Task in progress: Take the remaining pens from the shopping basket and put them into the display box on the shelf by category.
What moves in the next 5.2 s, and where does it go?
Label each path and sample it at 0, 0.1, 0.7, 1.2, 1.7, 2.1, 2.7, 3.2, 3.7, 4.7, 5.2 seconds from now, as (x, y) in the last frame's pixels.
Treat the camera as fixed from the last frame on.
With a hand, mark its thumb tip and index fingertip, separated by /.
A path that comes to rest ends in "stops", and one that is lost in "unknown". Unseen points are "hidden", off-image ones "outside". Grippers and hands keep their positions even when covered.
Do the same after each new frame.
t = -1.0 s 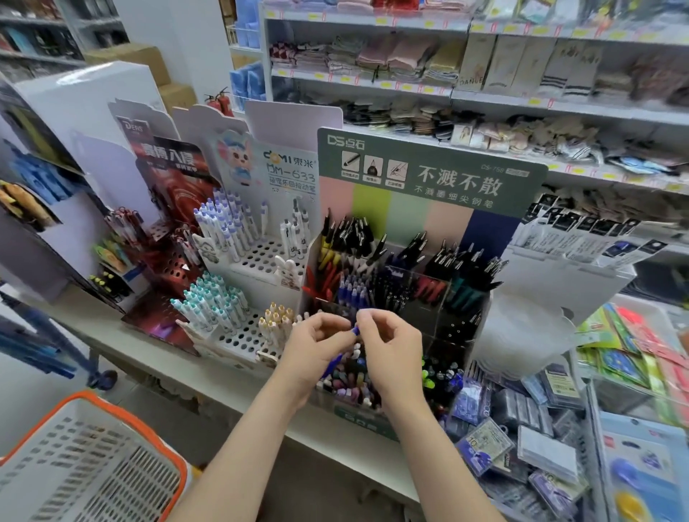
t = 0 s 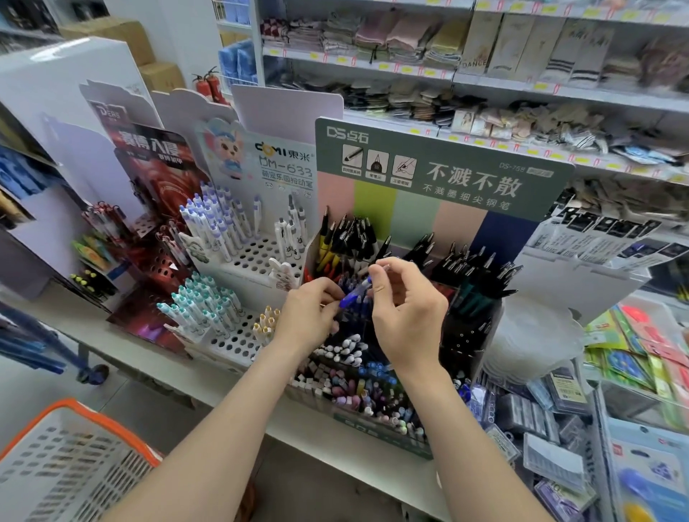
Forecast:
blue gel pen: (360, 290) (363, 283) (338, 291) (339, 286) (339, 282) hidden hidden hidden hidden hidden hidden
left hand: (335, 303)/(339, 297) (329, 305)/(330, 292) (331, 316)/(329, 296) (333, 304)/(336, 295) (335, 298)/(334, 294) (337, 300)/(336, 299) (336, 304)/(335, 293) (334, 301)/(335, 296) (347, 310)/(341, 290) (340, 314)/(335, 300) (320, 317)/(330, 294)
right hand: (381, 267)/(381, 264) (393, 258)/(389, 254) (331, 263)/(337, 267) (322, 275)/(347, 276) (362, 309)/(366, 300) (343, 299)/(355, 279) (344, 280)/(341, 279) (335, 282)/(343, 264) (380, 305)/(370, 285) (340, 281)/(349, 282) (330, 288)/(342, 285)

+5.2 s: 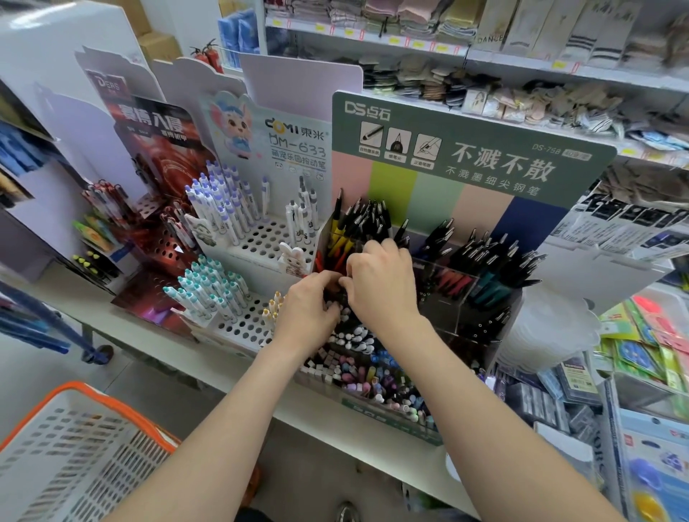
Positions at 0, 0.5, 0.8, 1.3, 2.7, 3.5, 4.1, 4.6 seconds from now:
left hand: (331, 304)/(341, 280) (351, 279)/(348, 270) (351, 279)/(348, 269) (364, 328)/(359, 326) (361, 368)/(376, 338) (392, 328)/(378, 324) (414, 304)/(416, 273) (416, 264)/(405, 259)
right hand: (342, 275)/(355, 272) (385, 284)/(393, 273) (389, 291)/(388, 263) (368, 274)/(371, 274) (407, 370)/(413, 353) (418, 335)/(414, 332) (487, 308)/(494, 278) (482, 276)/(510, 234)

